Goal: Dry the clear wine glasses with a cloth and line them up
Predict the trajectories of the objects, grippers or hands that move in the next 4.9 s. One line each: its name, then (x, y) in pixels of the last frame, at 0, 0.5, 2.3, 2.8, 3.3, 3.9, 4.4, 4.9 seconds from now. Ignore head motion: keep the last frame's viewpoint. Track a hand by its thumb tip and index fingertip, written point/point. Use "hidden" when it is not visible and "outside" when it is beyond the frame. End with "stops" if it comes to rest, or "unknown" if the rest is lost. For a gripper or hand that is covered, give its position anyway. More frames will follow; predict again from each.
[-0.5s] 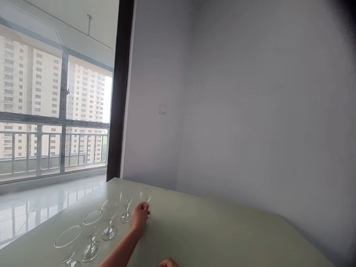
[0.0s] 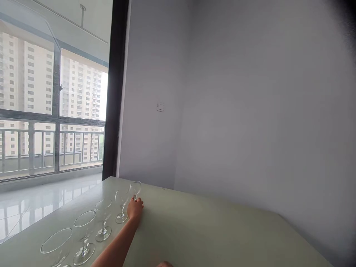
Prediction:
clear wine glass: (58, 251) (58, 251) (58, 251) (57, 254) (142, 246) (169, 236) (174, 239) (171, 239)
light grey cloth: hidden outside (199, 264) (198, 264) (196, 264) (180, 239) (186, 252) (178, 232)
left hand: (142, 195)/(140, 196) (158, 231)/(154, 222) unknown

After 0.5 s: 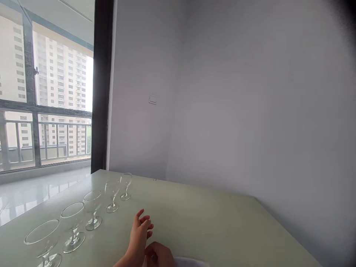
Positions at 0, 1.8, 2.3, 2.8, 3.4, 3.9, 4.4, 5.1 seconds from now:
clear wine glass: (44, 242) (44, 242) (44, 244) (132, 230) (158, 220) (163, 222) (160, 223) (163, 230)
light grey cloth: (189, 263) (185, 242) (184, 242) (182, 242) (168, 222) (173, 232) (167, 216) (169, 235)

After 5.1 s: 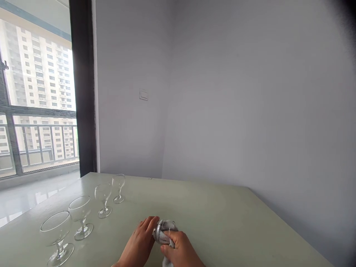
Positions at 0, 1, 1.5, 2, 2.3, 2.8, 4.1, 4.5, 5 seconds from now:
clear wine glass: (159, 232) (161, 234) (163, 229) (164, 230) (162, 225) (161, 230) (161, 215) (159, 210) (162, 216)
light grey cloth: (166, 236) (173, 237) (175, 234) (175, 235) (175, 235) (172, 238) (176, 225) (168, 214) (176, 228)
left hand: (152, 234)/(160, 225) (159, 239)/(157, 234) (161, 234)/(158, 230) (160, 238)/(160, 234) (157, 229)/(156, 227) (158, 239)/(157, 229) (163, 229)/(168, 219) (162, 234)/(169, 226) unknown
right hand: (165, 248)/(161, 245) (175, 248)/(170, 246) (174, 239)/(172, 239) unknown

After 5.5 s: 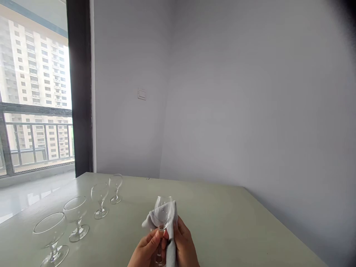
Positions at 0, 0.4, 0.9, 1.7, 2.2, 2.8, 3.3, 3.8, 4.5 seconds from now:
clear wine glass: (162, 222) (164, 221) (157, 210) (156, 217) (150, 214) (143, 210) (132, 210) (138, 217) (139, 214)
light grey cloth: (165, 220) (172, 216) (159, 228) (178, 238) (158, 239) (158, 248) (176, 232) (152, 245) (156, 245)
left hand: (161, 230)/(166, 242) (164, 233)/(162, 250) (139, 225)/(154, 224) (158, 225)/(161, 232) unknown
right hand: (173, 219)/(164, 227) (175, 228)/(166, 215) (149, 242)/(150, 231) (180, 227)/(176, 227) (164, 245)/(153, 260) (161, 243)/(157, 237) (181, 214)/(181, 211) (152, 250)/(149, 243) (157, 255)/(144, 262)

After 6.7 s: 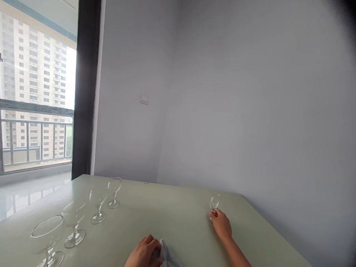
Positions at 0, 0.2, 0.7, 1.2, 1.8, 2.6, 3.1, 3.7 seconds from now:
clear wine glass: (114, 191) (114, 191) (114, 191) (116, 190) (146, 203) (152, 215) (155, 224) (163, 230)
light grey cloth: (168, 256) (164, 254) (159, 256) (159, 256) (159, 256) (183, 234) (159, 237) (170, 242)
left hand: (155, 262)/(161, 254) (156, 260)/(162, 252) (126, 203)/(124, 202) (123, 188)/(121, 188) (152, 208)/(150, 210) (148, 220)/(147, 225) (148, 230)/(152, 229) (155, 239)/(160, 227)
right hand: (212, 213)/(211, 213) (212, 213)/(212, 215) (223, 227)/(226, 238) unknown

